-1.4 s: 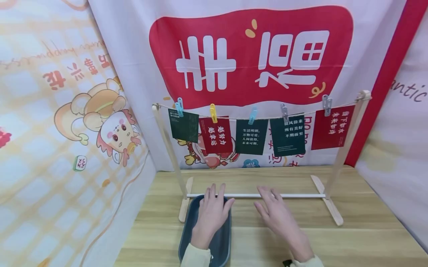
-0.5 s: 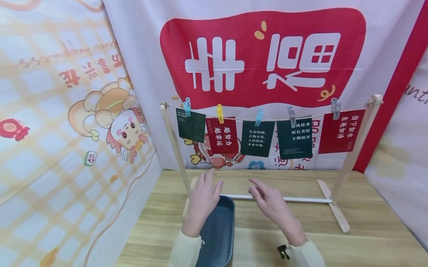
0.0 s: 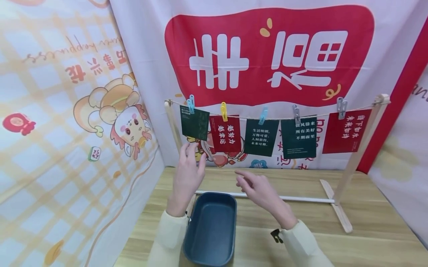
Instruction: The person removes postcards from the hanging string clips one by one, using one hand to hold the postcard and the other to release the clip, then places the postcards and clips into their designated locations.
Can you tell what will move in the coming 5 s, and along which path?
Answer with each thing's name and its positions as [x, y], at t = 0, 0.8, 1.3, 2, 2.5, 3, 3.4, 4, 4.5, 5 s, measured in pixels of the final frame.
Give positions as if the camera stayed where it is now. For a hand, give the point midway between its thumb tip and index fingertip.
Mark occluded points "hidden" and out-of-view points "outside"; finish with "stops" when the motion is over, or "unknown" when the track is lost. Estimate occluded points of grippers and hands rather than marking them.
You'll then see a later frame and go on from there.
left hand: [199, 150] [182, 125] [182, 104] [188, 98] stops
right hand: [232, 175] [221, 160] [217, 148] [207, 144] [205, 140] [204, 135] [199, 135] stops

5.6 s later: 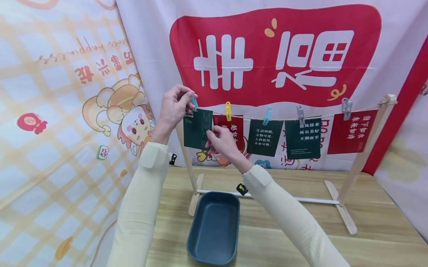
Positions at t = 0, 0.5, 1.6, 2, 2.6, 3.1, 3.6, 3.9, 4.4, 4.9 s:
dark green postcard with small text: [198, 129] [198, 132] [213, 153] [225, 158] [243, 170] [263, 185] [274, 209] [285, 225] [298, 236] [312, 239]
light blue clothespin: [194, 101] [195, 99] [191, 113] [192, 125] [197, 144] [203, 160] [214, 180] [217, 193] [221, 207] [222, 211]
left hand: [190, 92] [189, 90] [183, 119] [185, 131] [190, 150] [197, 165] [207, 183] [211, 193] [216, 206] [216, 208]
right hand: [203, 134] [204, 139] [221, 157] [233, 163] [252, 174] [272, 187] [283, 211] [294, 226] [308, 240] [323, 245]

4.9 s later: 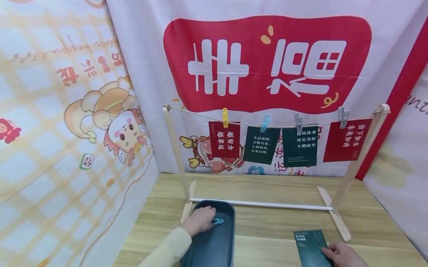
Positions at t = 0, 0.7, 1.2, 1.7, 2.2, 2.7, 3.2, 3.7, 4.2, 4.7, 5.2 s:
dark green postcard with small text: [312, 250] [320, 250] [319, 250] [319, 250] [335, 254] stops
left hand: [210, 218] [210, 220] [209, 220] [211, 218] [213, 205] [217, 179] [209, 147] [215, 133] [217, 107] [220, 108] [223, 112]
right hand: [320, 253] [328, 255] unknown

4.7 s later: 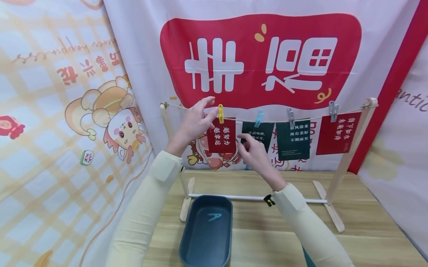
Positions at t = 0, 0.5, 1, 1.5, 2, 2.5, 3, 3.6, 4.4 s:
red postcard with white text: [221, 136] [221, 136] [220, 139] [219, 140] [218, 141] [218, 141] [220, 146] [226, 155] [246, 176]
yellow clothespin: [221, 113] [221, 114] [221, 115] [221, 115] [221, 114] [220, 109] [219, 102] [219, 110] [210, 139]
left hand: [215, 105] [219, 108] [222, 108] [222, 110] [222, 108] [221, 103] [218, 98] [213, 112] [204, 143]
right hand: [234, 140] [231, 135] [226, 141] [225, 141] [224, 142] [225, 143] [226, 149] [234, 157] [254, 177]

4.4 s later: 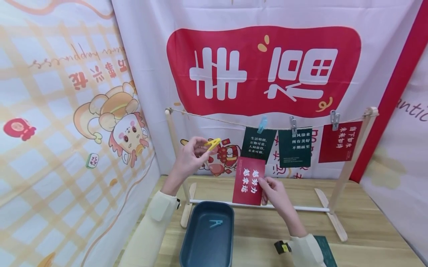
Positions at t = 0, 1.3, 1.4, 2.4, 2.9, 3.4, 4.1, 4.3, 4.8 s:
red postcard with white text: [249, 181] [286, 216] [288, 218] [317, 243] [314, 245] [313, 244] [314, 243] [313, 253] [313, 253]
yellow clothespin: [213, 144] [213, 195] [215, 201] [216, 226] [218, 232] stops
left hand: [207, 148] [210, 198] [212, 204] [213, 228] [213, 233] [212, 234] [213, 227] [215, 221] [223, 195]
right hand: [256, 182] [290, 215] [293, 218] [326, 250] [327, 253] [324, 253] [321, 251] [315, 238] [299, 218]

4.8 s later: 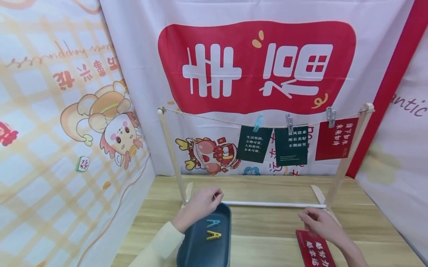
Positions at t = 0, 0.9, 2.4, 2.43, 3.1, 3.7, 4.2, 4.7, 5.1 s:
dark green postcard with three text lines: [254, 144] [254, 144] [254, 144] [254, 144] [253, 146] [253, 145] [252, 144] [252, 146] [252, 153]
left hand: [220, 196] [229, 161] [260, 115] [261, 115] [261, 118] [260, 117] [260, 111] [257, 107] [257, 113]
right hand: [296, 217] [274, 180] [258, 149] [258, 149] [257, 153] [256, 153] [256, 154] [257, 156] [257, 161]

